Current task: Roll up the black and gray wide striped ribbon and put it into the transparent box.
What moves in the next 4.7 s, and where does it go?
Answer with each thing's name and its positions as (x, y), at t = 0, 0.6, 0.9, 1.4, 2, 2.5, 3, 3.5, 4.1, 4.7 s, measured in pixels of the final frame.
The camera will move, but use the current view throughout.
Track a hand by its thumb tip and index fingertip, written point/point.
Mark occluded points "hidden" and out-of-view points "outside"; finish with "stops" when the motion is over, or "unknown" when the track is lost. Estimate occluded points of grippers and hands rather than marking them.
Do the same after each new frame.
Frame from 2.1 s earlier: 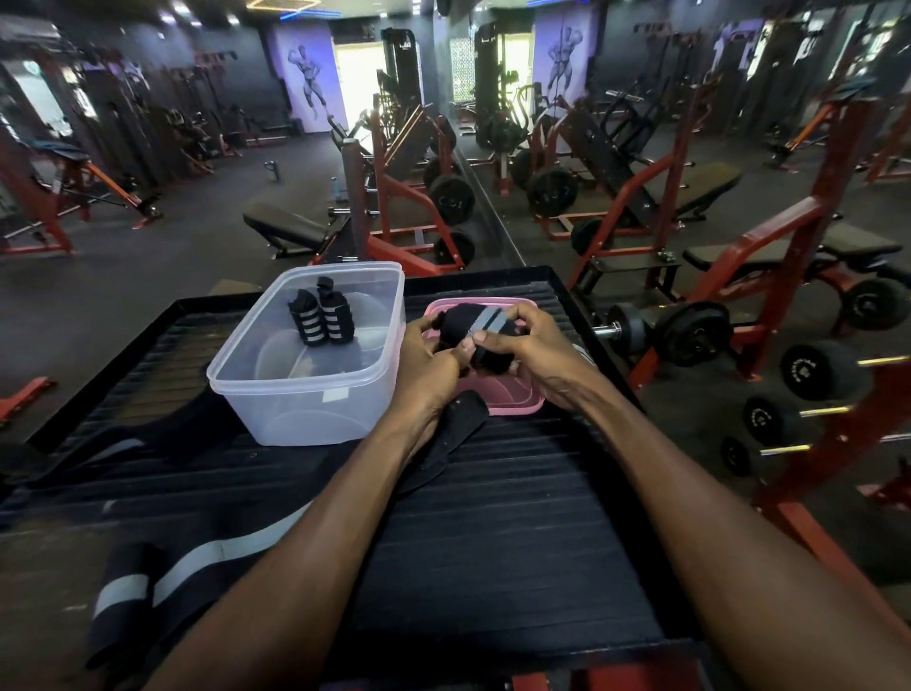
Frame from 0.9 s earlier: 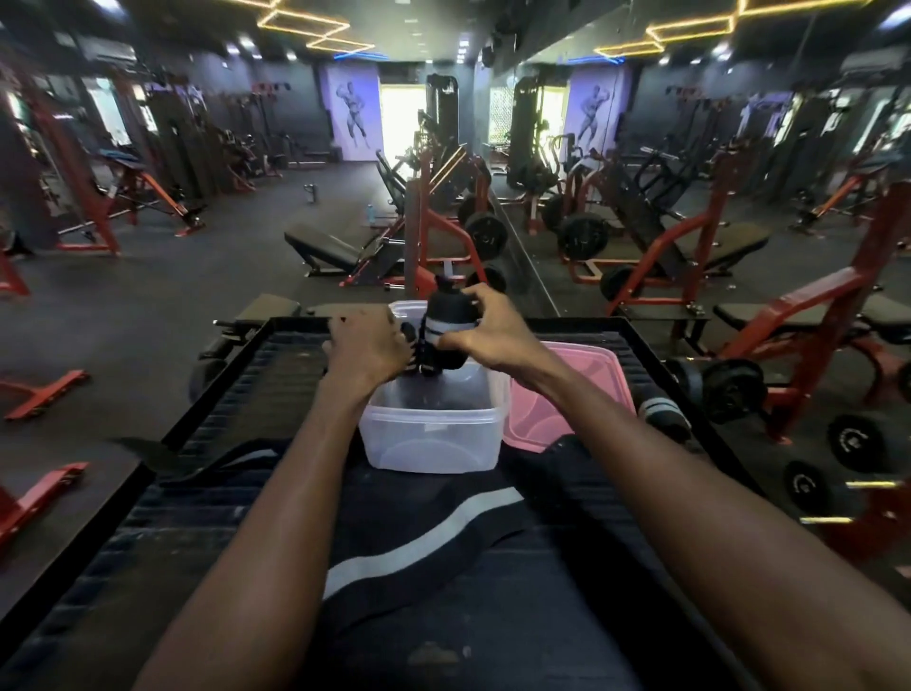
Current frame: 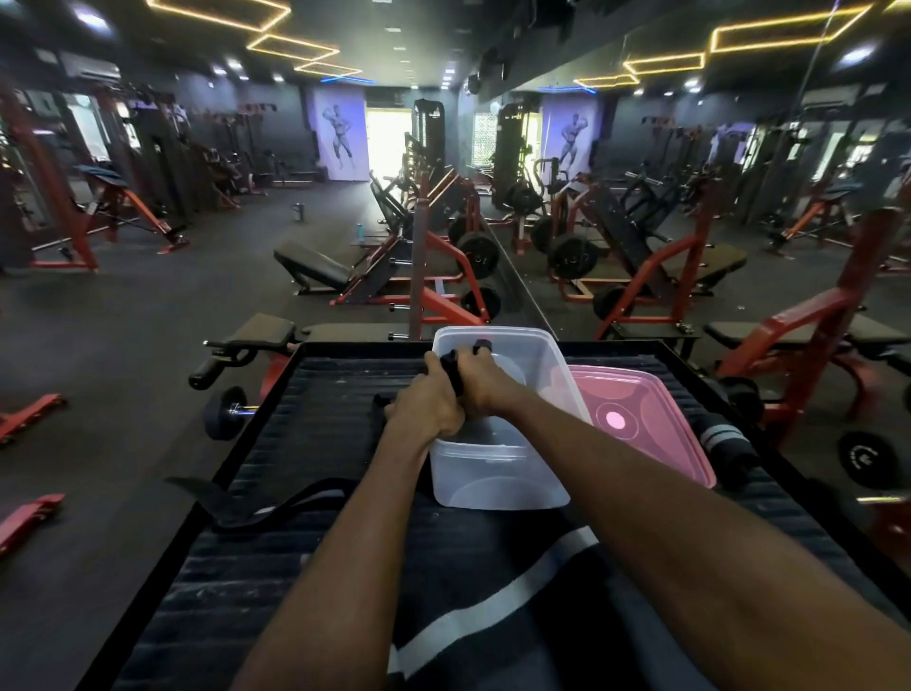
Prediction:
black wrap with two gray stripes: (451, 373) (458, 388) (461, 396) (461, 396) (461, 396) (459, 387) (457, 378) (450, 377) (453, 380) (459, 404)
black wrap with two gray stripes: (725, 446) (723, 449) (721, 450) (744, 440) (610, 390) (515, 382) (502, 411) (477, 404) (482, 424) (559, 589)
left hand: (454, 413)/(426, 355) (482, 379)/(473, 360) (550, 390)/(541, 370) (561, 380)/(567, 375) (624, 411)/(577, 339) (522, 333)/(513, 378) (454, 385)/(445, 380) (446, 407)/(438, 404) (444, 395)/(449, 384) (574, 429)/(586, 424)
right hand: (453, 401)/(465, 357) (638, 378)/(635, 376) (698, 453)/(715, 430) (719, 427)/(714, 428) (592, 363)/(568, 378) (514, 381)/(501, 344) (499, 395)/(507, 377) (481, 392)/(517, 335) (511, 372)/(521, 345) (628, 454)/(621, 463)

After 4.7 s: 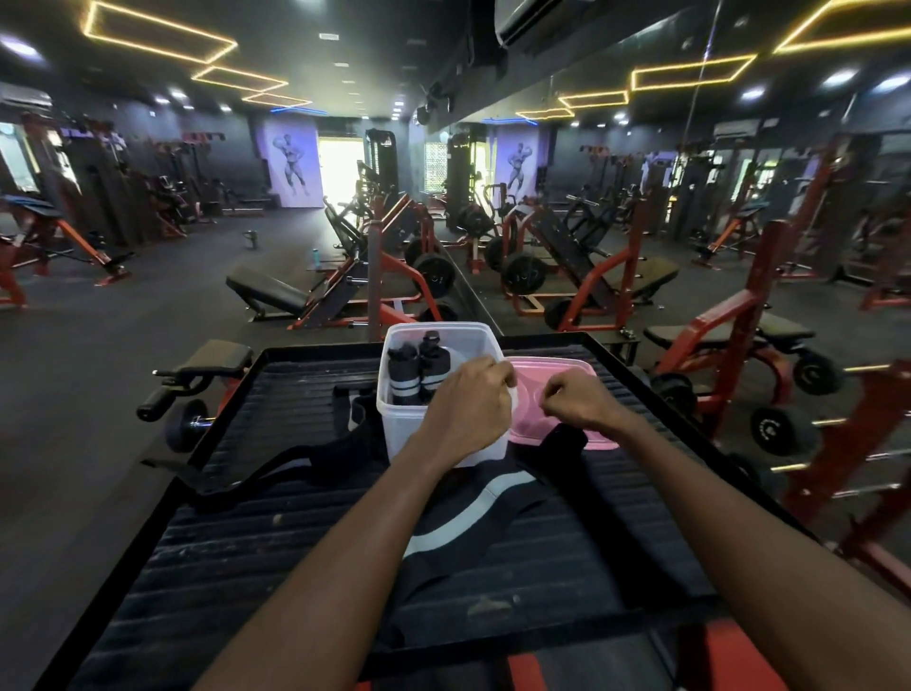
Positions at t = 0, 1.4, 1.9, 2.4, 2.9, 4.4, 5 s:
transparent plastic box: (443, 393) (456, 385) (457, 374) stops
black wrap with wide gray stripe: (467, 516) (467, 516) (403, 559) (426, 525) (445, 512) (469, 417) (454, 444)
black wrap with wide gray stripe: (292, 464) (292, 464) (297, 498) (293, 518) (312, 554) hidden (344, 488)
left hand: (498, 388)/(509, 385) (428, 402)/(411, 384) (369, 455)/(351, 436) (356, 473)/(350, 464) (361, 483)/(334, 484) (437, 323)/(456, 336) (439, 394)/(444, 387)
right hand: (548, 412)/(544, 420) (469, 450)/(465, 436) (342, 582)/(350, 536) (374, 501)/(383, 498) (408, 403)/(414, 418) (458, 333)/(436, 335) (458, 391)/(453, 389)

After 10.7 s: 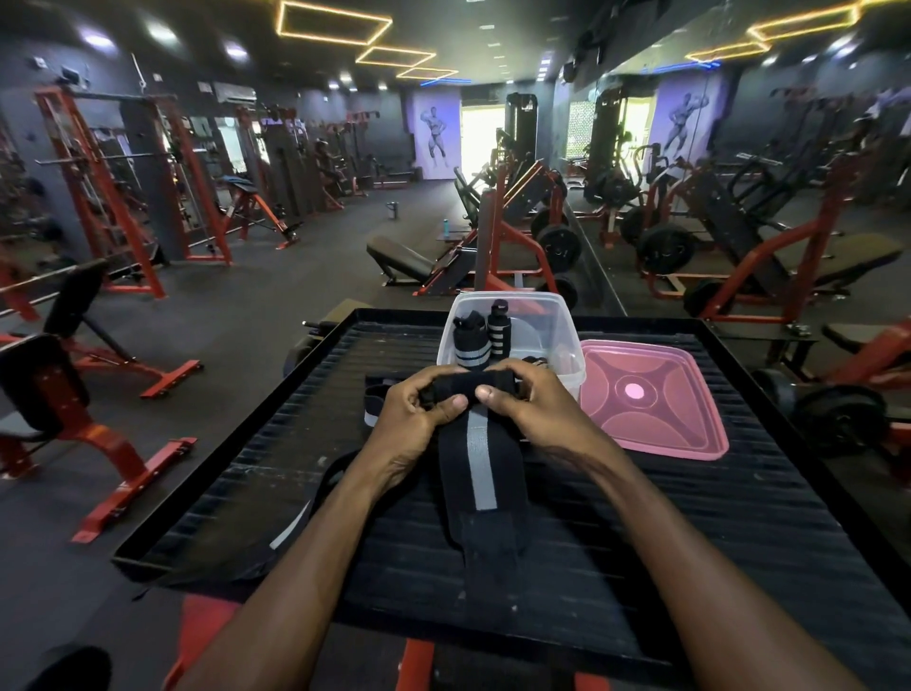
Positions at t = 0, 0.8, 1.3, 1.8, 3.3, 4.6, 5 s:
black wrap with wide gray stripe: (477, 420) (472, 414) (469, 405) (467, 399) (468, 401) (481, 430) (490, 445)
black wrap with wide gray stripe: (335, 470) (335, 470) (335, 470) (335, 470) (335, 470) (335, 470) (356, 447)
left hand: (467, 403)/(468, 377) (458, 384)/(459, 376) (459, 383)/(460, 377) (464, 391)/(465, 380) (464, 391)/(469, 386) (467, 460)/(480, 411) (394, 386)/(388, 373)
right hand: (474, 390)/(477, 381) (470, 391)/(470, 382) (470, 392)/(468, 380) (474, 385)/(474, 383) (472, 397)/(469, 386) (476, 459)/(471, 429) (491, 471)/(502, 436)

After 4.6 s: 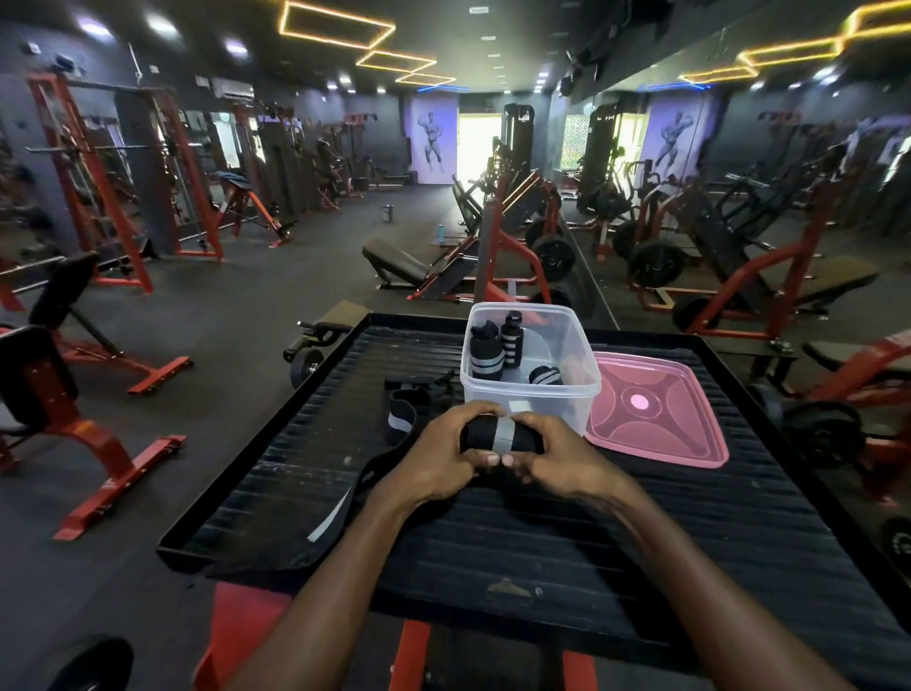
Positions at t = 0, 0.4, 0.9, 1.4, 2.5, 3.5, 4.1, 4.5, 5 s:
black wrap with wide gray stripe: (503, 435) (510, 449) (527, 452) stops
black wrap with wide gray stripe: (370, 470) (392, 447) (390, 450) (404, 443) (397, 484) (384, 475) (371, 467) (371, 465) (379, 467)
left hand: (491, 462)/(504, 416) (421, 391)/(415, 378) (412, 432)/(400, 431) (397, 422)/(400, 433) (379, 381)/(394, 394) (380, 387)/(387, 389) (383, 379)/(386, 385) (377, 395)/(376, 386) (383, 392)/(386, 387)
right hand: (500, 461)/(494, 433) (512, 473)/(522, 440) (421, 433)/(434, 439) (441, 437)/(422, 424) (395, 415)/(403, 433) (395, 374)/(398, 355) (390, 383)/(384, 383) (388, 386)/(389, 385) (392, 390)/(392, 385)

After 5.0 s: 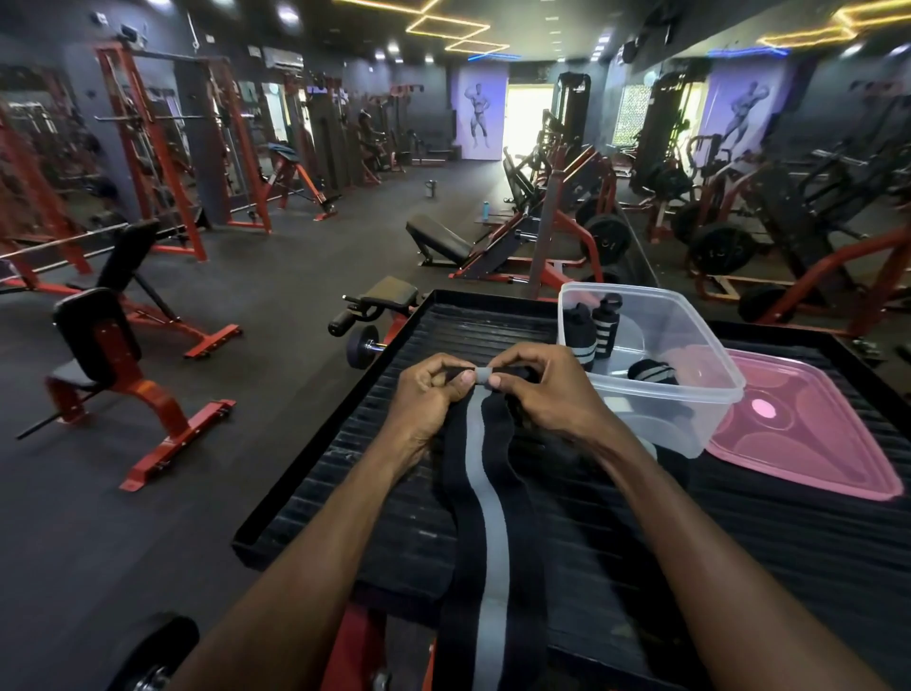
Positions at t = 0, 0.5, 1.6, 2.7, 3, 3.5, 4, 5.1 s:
black wrap with wide gray stripe: (478, 470) (477, 467) (461, 465) (467, 458) (467, 452) (483, 441) (475, 437) (459, 434)
left hand: (470, 380)/(476, 374) (471, 383)/(475, 379) (476, 386)/(483, 381) (473, 378)/(481, 383) (469, 375)/(483, 394) (467, 366)/(478, 389) (459, 369)/(471, 387) (455, 368)/(467, 369)
right hand: (486, 378)/(487, 373) (489, 377)/(488, 383) (482, 379)/(482, 383) (486, 376)/(488, 377) (487, 383)/(486, 370) (494, 372)/(486, 359) (500, 357)/(487, 354) (483, 360)/(476, 360)

